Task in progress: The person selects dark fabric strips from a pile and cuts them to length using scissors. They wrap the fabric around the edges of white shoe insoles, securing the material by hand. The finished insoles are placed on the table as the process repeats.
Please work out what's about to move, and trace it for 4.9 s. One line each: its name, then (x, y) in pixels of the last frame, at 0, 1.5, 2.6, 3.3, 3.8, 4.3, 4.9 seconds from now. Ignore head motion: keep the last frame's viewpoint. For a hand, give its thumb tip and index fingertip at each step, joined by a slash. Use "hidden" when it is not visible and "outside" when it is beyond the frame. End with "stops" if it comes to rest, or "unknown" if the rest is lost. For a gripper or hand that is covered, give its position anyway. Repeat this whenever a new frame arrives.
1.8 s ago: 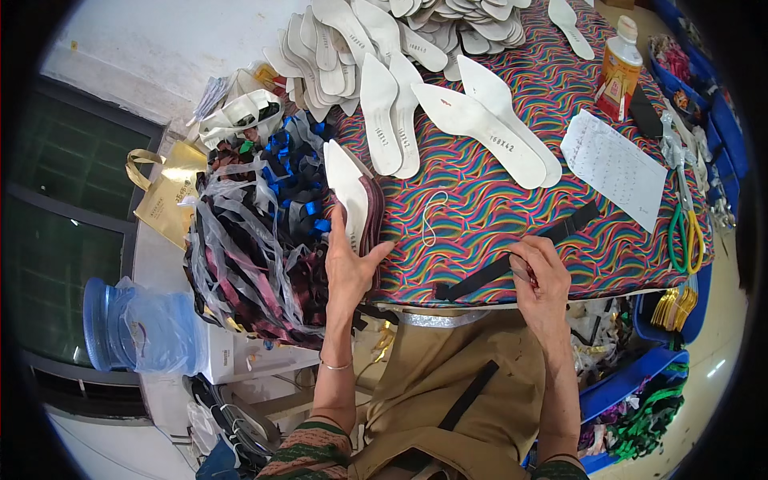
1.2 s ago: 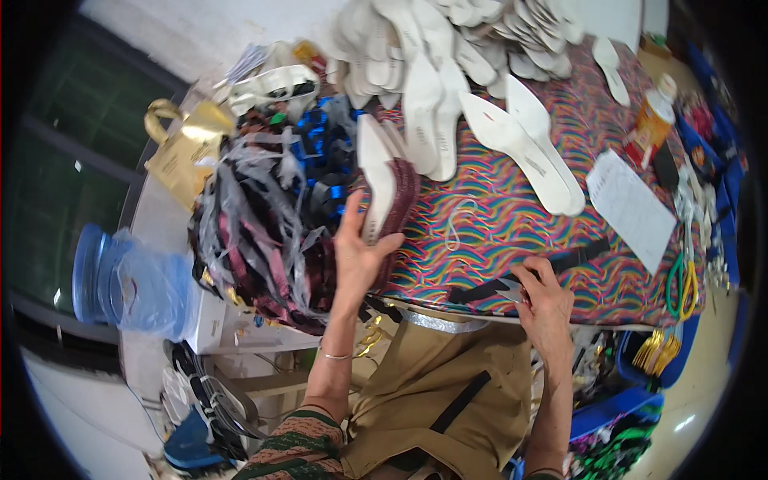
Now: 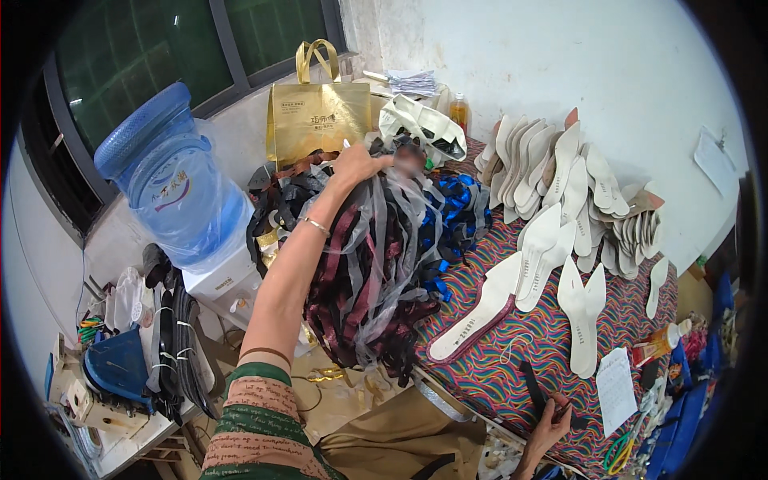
large tied bundle of black and maroon strips: (372, 258) (420, 318) (446, 331) (390, 346) (394, 364) (435, 391) (437, 375)
small thread snips: (559, 412) (463, 388) hidden hidden hidden (488, 430) (502, 429)
left hand: (384, 162)/(362, 158) (402, 256)/(458, 216) (402, 289)/(402, 243) (342, 304)/(339, 266) (361, 339)/(373, 300) (439, 391)/(439, 351) (435, 364)/(443, 328)
right hand: (554, 401)/(555, 398) (434, 387)/(449, 363) (500, 374)/(503, 358) (412, 397)/(435, 386) (416, 424)/(427, 418) (467, 426)/(453, 425) (455, 428)/(456, 421)

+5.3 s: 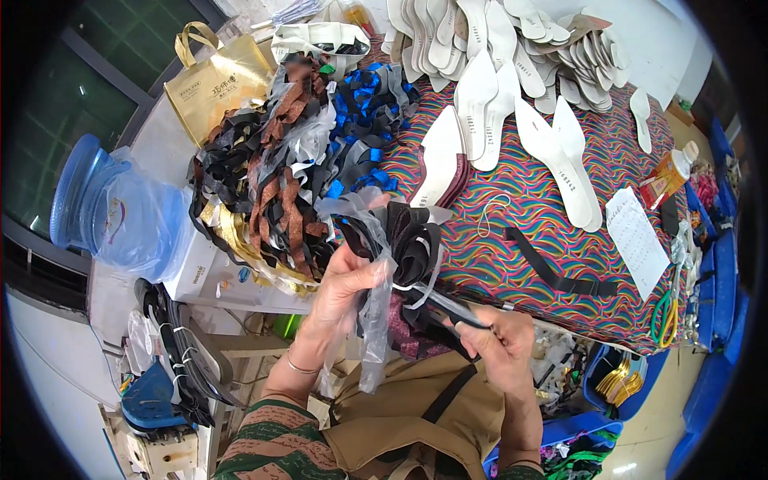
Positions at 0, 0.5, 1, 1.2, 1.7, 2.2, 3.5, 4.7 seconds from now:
large tied bundle of black and maroon strips: (396, 276) (407, 279) (418, 292) (424, 296) (404, 286) (383, 277) (356, 268) (350, 260)
small bunch of black and maroon strips: hidden hidden hidden hidden hidden hidden (576, 300) (566, 368)
small thread snips: (508, 317) (521, 312) (516, 346) (522, 347) hidden hidden hidden hidden
left hand: (386, 267)/(385, 233) (390, 272)/(388, 240) (388, 264)/(386, 256) (397, 274)/(398, 265) (388, 258)/(382, 221) (350, 248)/(352, 205) (245, 214)/(252, 192) (223, 193)/(246, 148)
right hand: (458, 330)/(451, 321) (486, 313)/(476, 307) (480, 343)/(472, 336) (487, 346)/(477, 341) (461, 348)/(468, 336) (481, 375)/(484, 356) (650, 313)/(647, 315) (646, 377)/(656, 346)

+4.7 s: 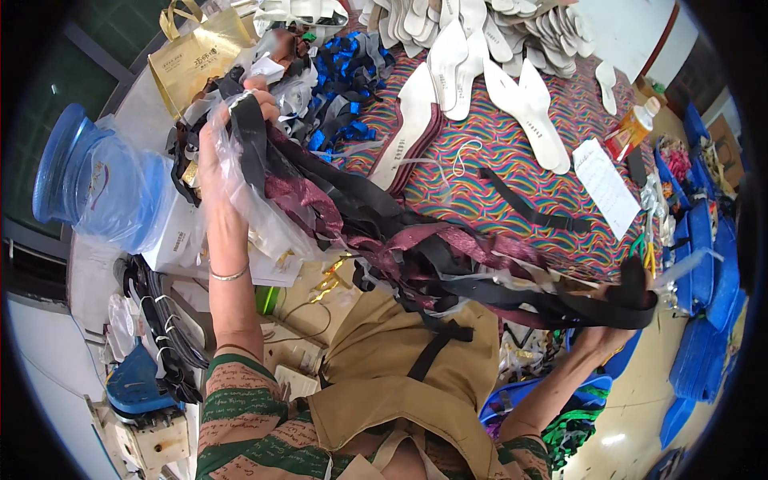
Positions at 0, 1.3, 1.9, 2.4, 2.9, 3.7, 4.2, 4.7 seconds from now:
large tied bundle of black and maroon strips: (330, 210) (275, 204) (201, 160) (301, 82) (318, 123) stops
small bunch of black and maroon strips: (552, 302) (539, 326) (577, 376) (601, 344) (632, 330) (673, 315) (641, 314) (641, 303)
small thread snips: hidden hidden hidden hidden hidden (708, 307) (675, 314) (673, 296)
left hand: (224, 115)/(246, 80) (138, 115)/(147, 106) (89, 102)/(94, 99) (198, 30)/(202, 32) unknown
right hand: (633, 304)/(638, 276) (617, 338)/(617, 328) (626, 374)/(627, 371) (633, 368)/(638, 355) (660, 353)/(675, 310) (690, 296)/(691, 288) (650, 306)/(658, 284) (660, 287)/(649, 269)

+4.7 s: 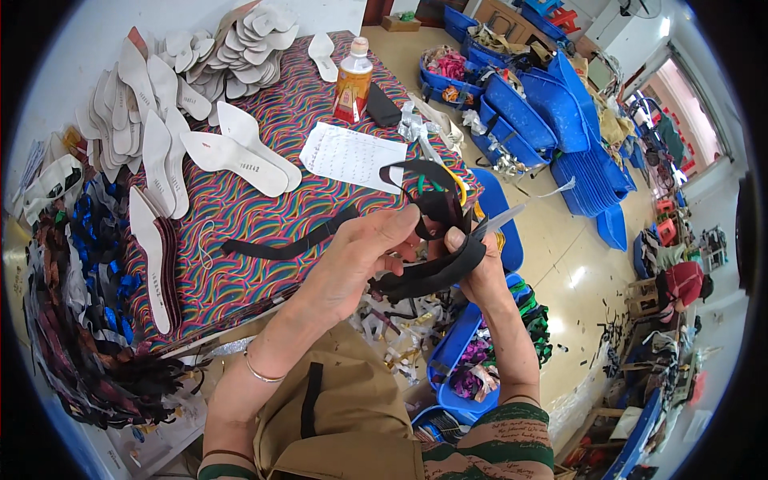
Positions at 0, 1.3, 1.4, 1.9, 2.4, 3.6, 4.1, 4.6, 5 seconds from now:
small bunch of black and maroon strips: (438, 258) (412, 255) (413, 255) (415, 250) (420, 227) (306, 352) (266, 380) (228, 396) (223, 404)
small thread snips: (476, 218) (466, 224) (467, 224) (485, 210) (464, 168) hidden hidden (212, 379) (204, 387)
left hand: (402, 214)/(421, 223) (393, 238)/(400, 221) (391, 237)/(400, 222) (388, 244)/(386, 227) (431, 266)/(435, 217) (165, 437)/(158, 413) (180, 426)/(181, 421) (182, 429)/(181, 414) (198, 437)/(197, 426)
right hand: (448, 229)/(427, 215) (422, 238)/(424, 238) (425, 238)/(426, 238) (446, 222)/(441, 224) (446, 185)/(454, 176) (546, 212)/(548, 194) (429, 308)/(415, 296) (235, 399)/(222, 389) (215, 407)/(215, 404)

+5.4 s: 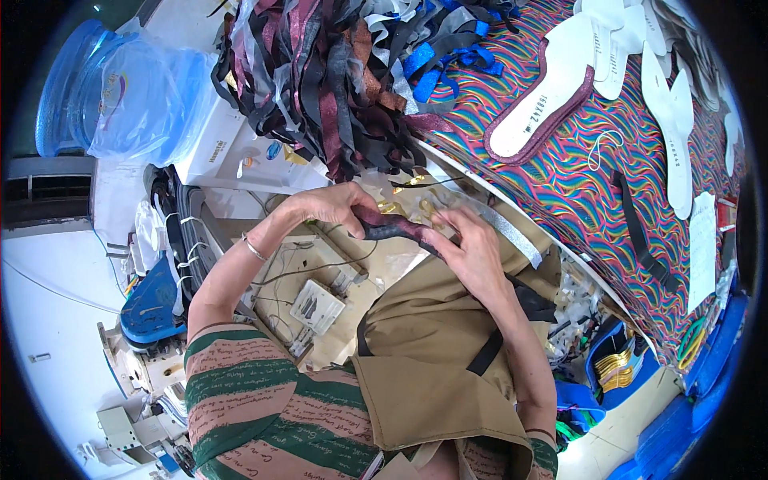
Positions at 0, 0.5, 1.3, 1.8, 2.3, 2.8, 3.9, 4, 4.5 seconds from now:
small bunch of black and maroon strips: (426, 238) (433, 257) (441, 250) (454, 255) (544, 274) stops
long maroon strip with black backing: hidden (426, 242) (616, 302) (624, 341) (628, 385) (604, 302) (629, 281) stops
small thread snips: (438, 216) (427, 219) hidden hidden hidden (562, 388) (670, 294) (671, 294) (662, 300)
left hand: (360, 239)/(376, 225) (364, 236)/(380, 211) (344, 244)/(355, 227) (321, 209)/(325, 192) (571, 360)/(568, 370) (644, 208)/(662, 229) (615, 290)/(612, 304) (613, 291)/(609, 306) (629, 284)/(636, 256)
right hand: (427, 238)/(436, 223) (416, 239)/(414, 241) (671, 307)/(676, 284) unknown

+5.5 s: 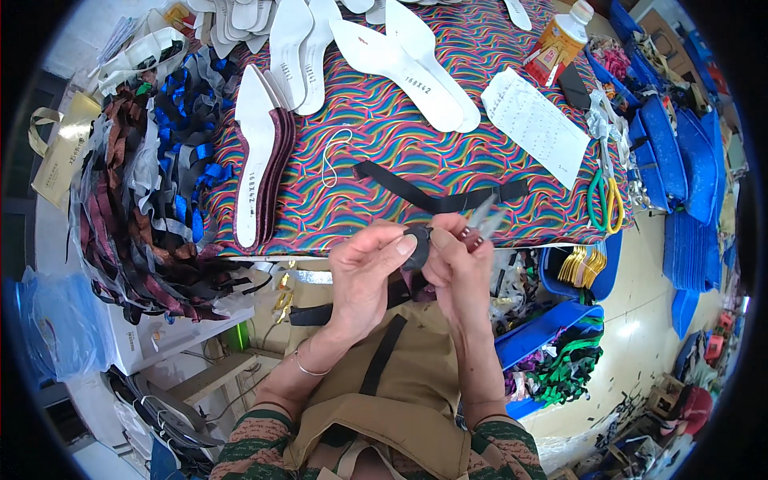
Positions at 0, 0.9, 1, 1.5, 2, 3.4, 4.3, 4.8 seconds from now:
long maroon strip with black backing: (415, 252) (368, 264) (367, 262) (402, 263) (425, 253) (451, 264) (463, 179) (459, 181)
short bent black fabric strip: (437, 204) (441, 208) (471, 240) hidden hidden hidden hidden hidden
small thread snips: (479, 224) (423, 222) (469, 254) (470, 250) (471, 246) (493, 263) (466, 70) (449, 68)
plain white insole: (428, 60) (428, 60) (428, 60) (428, 60) (428, 60) (428, 60) (432, 94) (423, 98)
small black fabric offcut: hidden hidden hidden hidden hidden (473, 231) (432, 222) (432, 222)
left hand: (409, 246)/(407, 230) (351, 232)/(347, 224) (352, 230)/(348, 223) (393, 248)/(393, 240) (416, 260)/(422, 251) (449, 242)/(462, 241) (410, 103)/(392, 88) (399, 74)/(388, 62)
right hand: (434, 238)/(436, 228) (443, 229)/(437, 207) (481, 258)/(478, 235) (410, 249)/(419, 242) (434, 237)/(432, 233) (447, 248)/(452, 237) (450, 72)/(449, 77) (437, 69)/(437, 76)

